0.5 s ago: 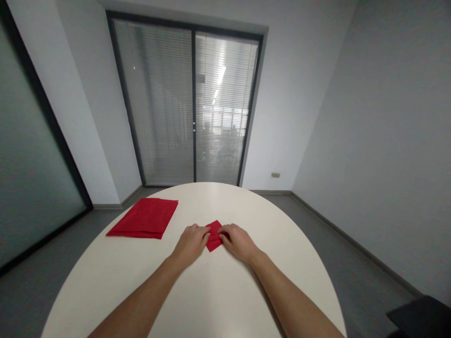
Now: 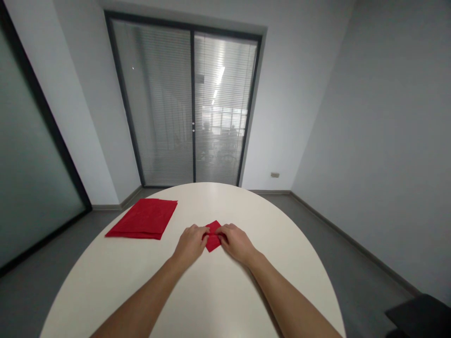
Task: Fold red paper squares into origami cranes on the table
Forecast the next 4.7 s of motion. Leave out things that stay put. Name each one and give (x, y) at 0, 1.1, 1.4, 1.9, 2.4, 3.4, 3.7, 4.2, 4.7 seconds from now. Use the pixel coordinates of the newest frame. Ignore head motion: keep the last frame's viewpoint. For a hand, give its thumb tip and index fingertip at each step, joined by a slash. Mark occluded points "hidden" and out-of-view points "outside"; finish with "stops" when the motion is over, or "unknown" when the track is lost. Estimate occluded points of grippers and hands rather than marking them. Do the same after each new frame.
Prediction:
left hand: (206, 235)/(210, 232) (213, 247)/(217, 231) (212, 248)/(218, 232) (209, 238)/(211, 227) (210, 238)/(211, 226) (215, 245)/(220, 229) (215, 240)/(216, 224) (210, 235)/(212, 222) (204, 237)/(210, 225)
right hand: (223, 237)/(216, 236) (216, 244)/(221, 228) (216, 246)/(217, 227) (215, 246)/(217, 239) (219, 246)/(220, 242) (221, 237)/(217, 221) (223, 236)/(219, 221) (224, 233)/(222, 218) (225, 233)/(222, 220)

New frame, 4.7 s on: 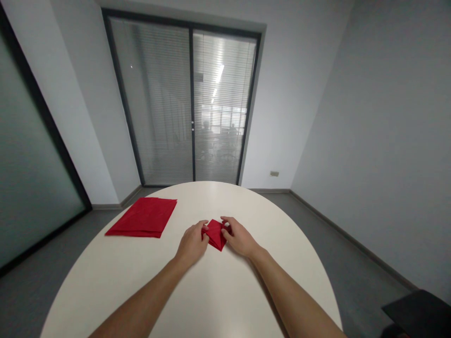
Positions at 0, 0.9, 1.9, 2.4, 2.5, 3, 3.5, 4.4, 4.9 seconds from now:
small folded red origami paper: (216, 234) (217, 235) (217, 238) (216, 238) (216, 238) (217, 239) (216, 239) (213, 247) (210, 236)
left hand: (203, 234)/(209, 222) (204, 229)/(207, 230) (205, 230)/(205, 231) (204, 228)/(203, 230) (204, 228)/(203, 229) (206, 231)/(205, 231) (206, 228)/(207, 231) (201, 230)/(208, 219) (205, 238)/(209, 227)
right hand: (224, 230)/(221, 218) (226, 230)/(223, 224) (224, 226)/(225, 226) (222, 228)/(221, 228) (223, 230)/(220, 227) (224, 229)/(221, 225) (222, 228)/(219, 223) (211, 245)/(209, 235) (209, 244)/(207, 228)

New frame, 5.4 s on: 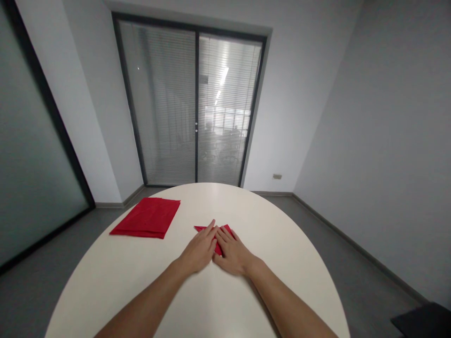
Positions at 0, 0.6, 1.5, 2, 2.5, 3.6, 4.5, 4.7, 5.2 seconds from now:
left hand: (214, 240)/(218, 227) (214, 243)/(221, 231) (210, 246)/(220, 235) (211, 249)/(220, 236) (212, 245)/(220, 235) (208, 232)/(205, 224) (216, 244)/(222, 238) (212, 242)/(219, 240) (213, 246)/(217, 241)
right hand: (212, 255)/(213, 230) (217, 257)/(219, 229) (223, 256)/(221, 251) (223, 250)/(221, 249) (224, 236)/(223, 241) (227, 233)/(227, 233) (230, 237)/(223, 229) (226, 249)/(219, 244) (226, 240)/(225, 245)

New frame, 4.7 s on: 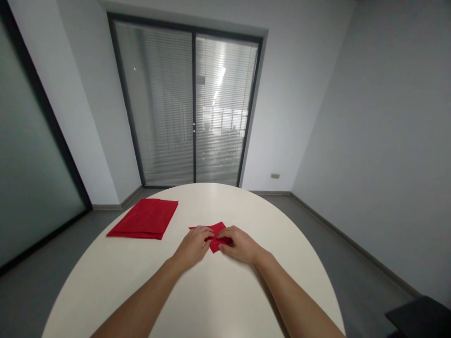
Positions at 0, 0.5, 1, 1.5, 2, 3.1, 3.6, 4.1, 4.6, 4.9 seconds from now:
right hand: (223, 247)/(215, 242) (223, 239)/(221, 244) (224, 237)/(222, 241) (223, 238)/(219, 239) (230, 241)/(222, 241) (232, 237)/(221, 227) (232, 240)/(223, 240) (226, 238)/(229, 243) (224, 235)/(225, 233) (224, 234)/(223, 239)

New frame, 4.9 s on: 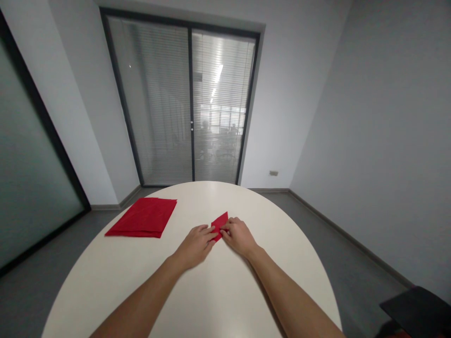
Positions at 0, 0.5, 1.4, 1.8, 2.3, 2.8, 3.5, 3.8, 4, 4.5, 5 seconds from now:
small folded red origami paper: (218, 227) (219, 226) (218, 226) (220, 227) (219, 228) (216, 231) (214, 233) (214, 234) (214, 236) (213, 234) (216, 238)
left hand: (214, 241)/(221, 235) (215, 246)/(221, 242) (215, 242)/(219, 246) (215, 245)/(218, 248) (212, 240)/(219, 240) (211, 241)/(214, 232) (213, 239)/(214, 226) (208, 238)/(212, 227) (205, 238)/(211, 228) (203, 233)/(206, 233) (205, 233)/(206, 230)
right hand: (222, 230)/(222, 235) (221, 234)/(218, 234) (222, 241)/(218, 233) (221, 239)/(216, 226) (222, 241)/(216, 227) (216, 244)/(215, 226) (214, 248)/(214, 226) (220, 242)/(219, 231) (223, 243)/(219, 233) (225, 235)/(223, 233) (224, 229)/(223, 228)

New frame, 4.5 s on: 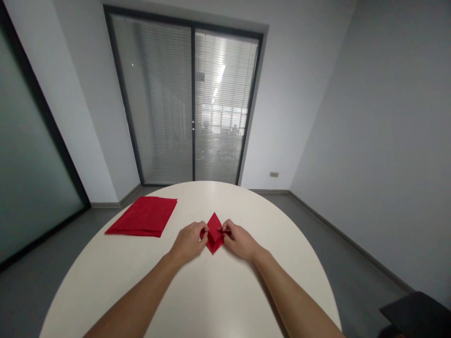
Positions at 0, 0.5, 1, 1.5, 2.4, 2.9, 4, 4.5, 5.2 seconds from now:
left hand: (204, 233)/(207, 233) (206, 233)/(207, 230) (206, 234)/(207, 234) (209, 229)/(209, 233) (206, 228)/(205, 228) (203, 230)/(202, 217) (206, 235)/(210, 226) (203, 232)/(203, 223) (207, 235)/(210, 226)
right hand: (226, 236)/(223, 234) (225, 229)/(224, 229) (225, 230)/(225, 227) (224, 227)/(226, 226) (215, 237)/(221, 228) (215, 245)/(218, 226) (206, 256)/(209, 230) (207, 252)/(208, 232) (222, 241)/(215, 225)

